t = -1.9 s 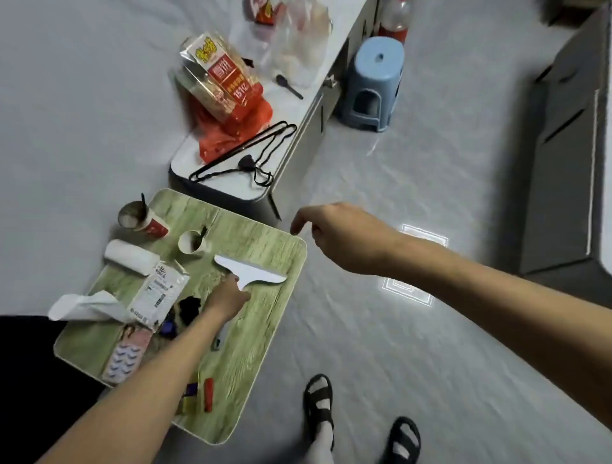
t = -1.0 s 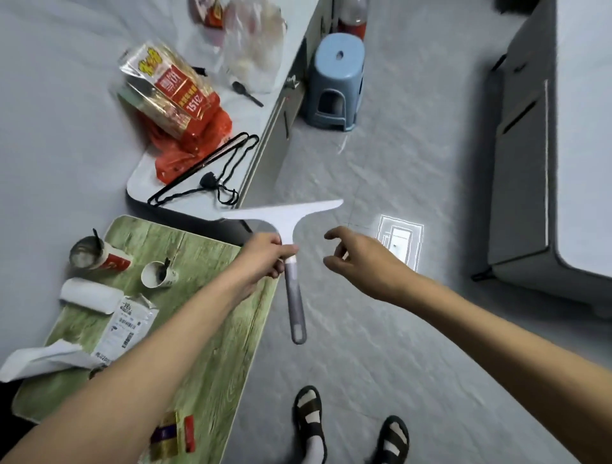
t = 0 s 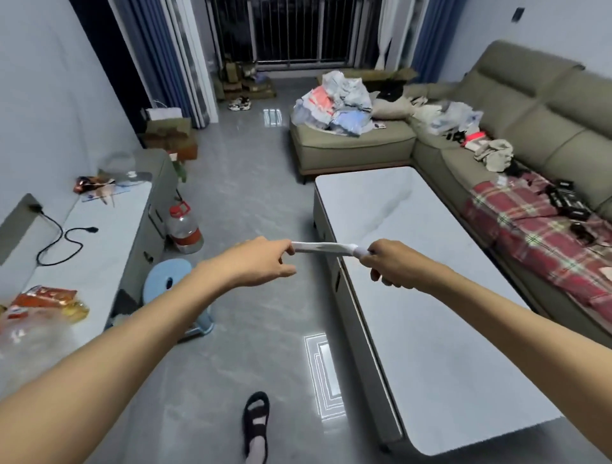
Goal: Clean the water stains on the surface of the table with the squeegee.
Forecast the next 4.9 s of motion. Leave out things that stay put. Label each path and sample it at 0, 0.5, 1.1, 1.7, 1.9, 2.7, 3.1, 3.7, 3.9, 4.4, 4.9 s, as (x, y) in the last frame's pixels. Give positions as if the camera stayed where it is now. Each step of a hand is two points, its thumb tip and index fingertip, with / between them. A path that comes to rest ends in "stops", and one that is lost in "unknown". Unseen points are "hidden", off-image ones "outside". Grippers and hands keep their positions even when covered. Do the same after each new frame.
white squeegee with gray handle: (348, 250) (377, 150) (404, 125) (404, 156) (410, 156) (419, 166) (404, 180) (395, 175) (401, 170) (381, 169) (369, 162)
left hand: (295, 264)/(294, 249) (331, 146)/(333, 144) (365, 121)/(365, 124) (364, 170)/(365, 165) (367, 177)/(367, 172) (366, 182)/(366, 176) (364, 184)/(365, 177) (363, 183)/(366, 176) (360, 180)/(366, 175) (358, 169)/(356, 168) (342, 173)/(342, 172)
right hand: (357, 246)/(373, 268) (382, 150)/(391, 164) (409, 127)/(410, 136) (402, 158)/(403, 161) (409, 160)/(408, 161) (417, 169)/(418, 171) (401, 181)/(405, 183) (393, 179)/(397, 179) (400, 172)/(403, 174) (382, 175)/(385, 172) (372, 167)/(373, 164)

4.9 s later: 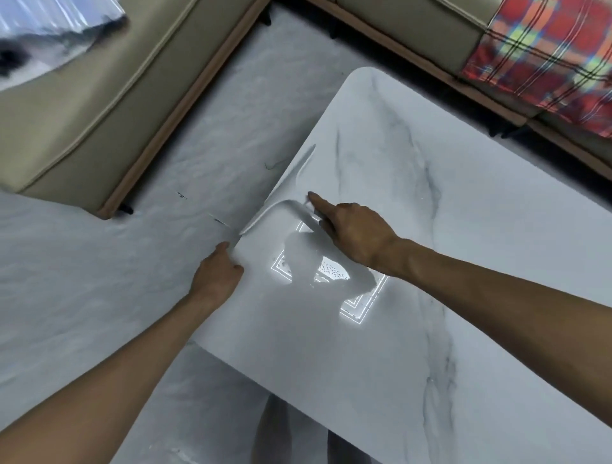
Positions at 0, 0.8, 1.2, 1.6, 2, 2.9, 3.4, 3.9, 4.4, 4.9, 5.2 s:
white squeegee with gray handle: (297, 198) (228, 328) (231, 354) (261, 335) (278, 332) (236, 373) (376, 403) (404, 407) (285, 407) (432, 336) (374, 342)
left hand: (237, 262)/(227, 242) (190, 327)/(177, 309) (176, 343)/(171, 324) (195, 356)/(189, 329) (217, 336)/(216, 317) (199, 345)/(201, 353) (257, 365)/(260, 357) (295, 384)/(294, 368) (251, 357)/(249, 351) (298, 358)/(297, 355) (283, 327)/(283, 341)
right hand: (324, 217)/(312, 190) (264, 327)/(239, 312) (272, 349)/(244, 335) (305, 336)/(280, 322) (322, 343)/(300, 322) (268, 377)/(255, 364) (416, 416)/(397, 394) (448, 415)/(429, 395) (314, 402)/(300, 389) (477, 350)/(460, 335) (412, 343)/(394, 327)

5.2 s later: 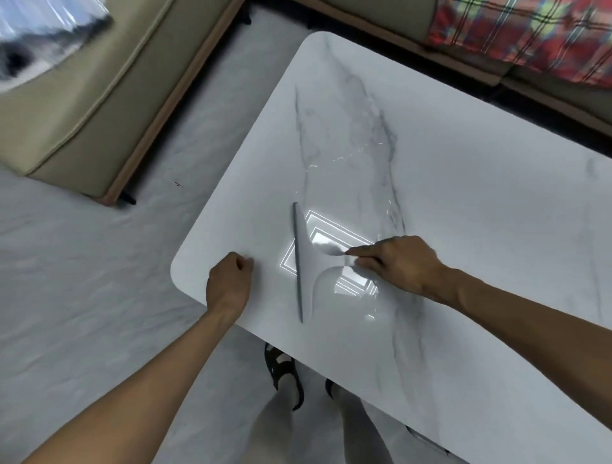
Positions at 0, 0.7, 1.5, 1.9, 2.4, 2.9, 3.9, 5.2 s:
white squeegee with gray handle: (326, 261) (399, 192) (376, 143) (453, 101) (481, 181) (510, 156) (495, 247) (264, 310)
left hand: (246, 257)/(247, 271) (272, 198)/(269, 186) (287, 178)/(285, 157) (335, 189)/(338, 158) (338, 179)/(336, 154) (327, 177)/(322, 159) (329, 234)/(335, 218) (227, 296)/(219, 274)
right hand: (358, 256)/(346, 248) (435, 191)/(426, 190) (411, 153)/(402, 152) (473, 113)/(466, 113) (504, 199)/(498, 190) (514, 189)/(511, 179) (537, 264)/(515, 244) (290, 301)/(276, 291)

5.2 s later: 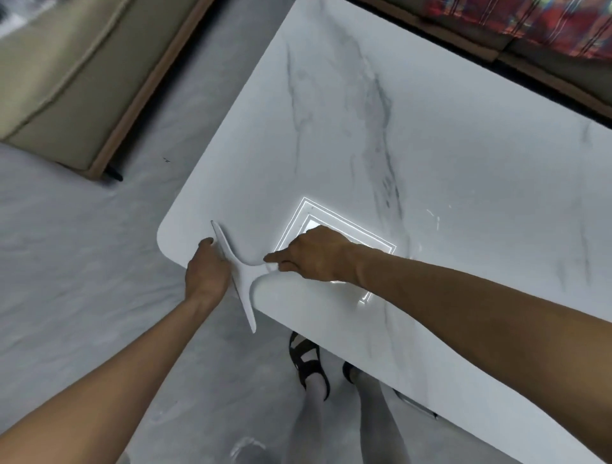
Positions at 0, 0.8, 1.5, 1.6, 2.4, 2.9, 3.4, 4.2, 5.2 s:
white squeegee with gray handle: (254, 272) (428, 224) (438, 290) (463, 300) (462, 332) (479, 157) (430, 27) (521, 84) (549, 215)
left hand: (216, 260)/(208, 239) (291, 254)/(291, 236) (303, 303)/(300, 286) (304, 298)/(301, 281) (315, 297)/(311, 271) (342, 204)/(330, 181) (361, 162)/(341, 131) (386, 169)/(370, 141) (408, 177)/(397, 161)
right hand: (281, 262)/(267, 254) (468, 241)/(454, 228) (484, 303)/(463, 285) (510, 313)/(485, 291) (509, 333)/(483, 319) (519, 157)/(503, 156) (444, 44)/(441, 39) (543, 100)/(535, 90) (586, 241)/(576, 208)

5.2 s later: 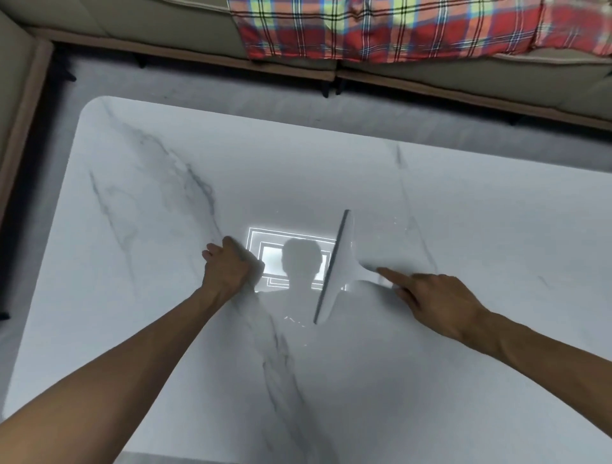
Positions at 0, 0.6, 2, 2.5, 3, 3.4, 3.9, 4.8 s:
white squeegee with gray handle: (361, 273) (390, 181) (475, 175) (454, 273) (398, 244) (440, 331) (247, 438) (359, 386)
left hand: (241, 263)/(231, 247) (294, 261)/(277, 233) (304, 266)/(283, 235) (286, 274)/(281, 248) (250, 338)/(236, 318) (254, 367)/(249, 344) (174, 421)/(180, 405) (237, 425)/(238, 406)
right hand: (399, 287)/(376, 263) (407, 203)/(402, 184) (480, 191)/(464, 188) (468, 299)/(468, 268) (417, 277)/(413, 248) (472, 369)/(460, 339) (280, 430)/(274, 417) (403, 401)/(388, 374)

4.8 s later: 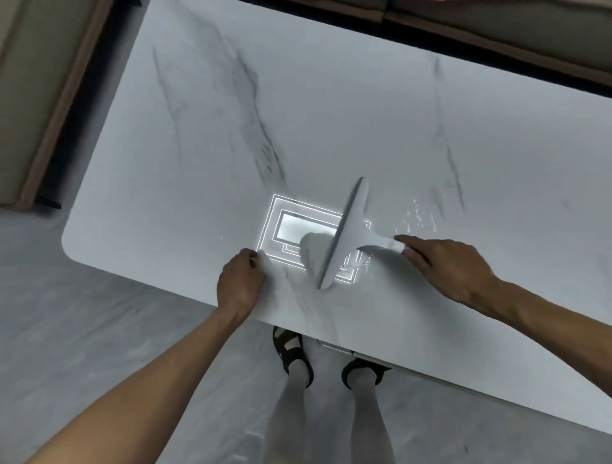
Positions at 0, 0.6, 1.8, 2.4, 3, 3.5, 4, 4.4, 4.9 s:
white squeegee with gray handle: (369, 239) (252, 267) (273, 275) (84, 257) (300, 280) (421, 302) (393, 334) (447, 343) (373, 323)
left hand: (254, 268)/(256, 258) (178, 287)/(179, 266) (163, 287)/(166, 270) (60, 291)/(69, 286) (229, 281)/(233, 264) (296, 304)/(297, 285) (325, 331)/(324, 310) (335, 325)/(328, 302) (323, 322)/(317, 298)
right hand: (408, 247)/(398, 235) (279, 271)/(272, 263) (307, 278)/(289, 263) (116, 253)/(101, 244) (336, 294)/(320, 270) (456, 319)/(438, 296) (433, 338)/(411, 321) (492, 346)/(465, 329) (414, 322)/(394, 311)

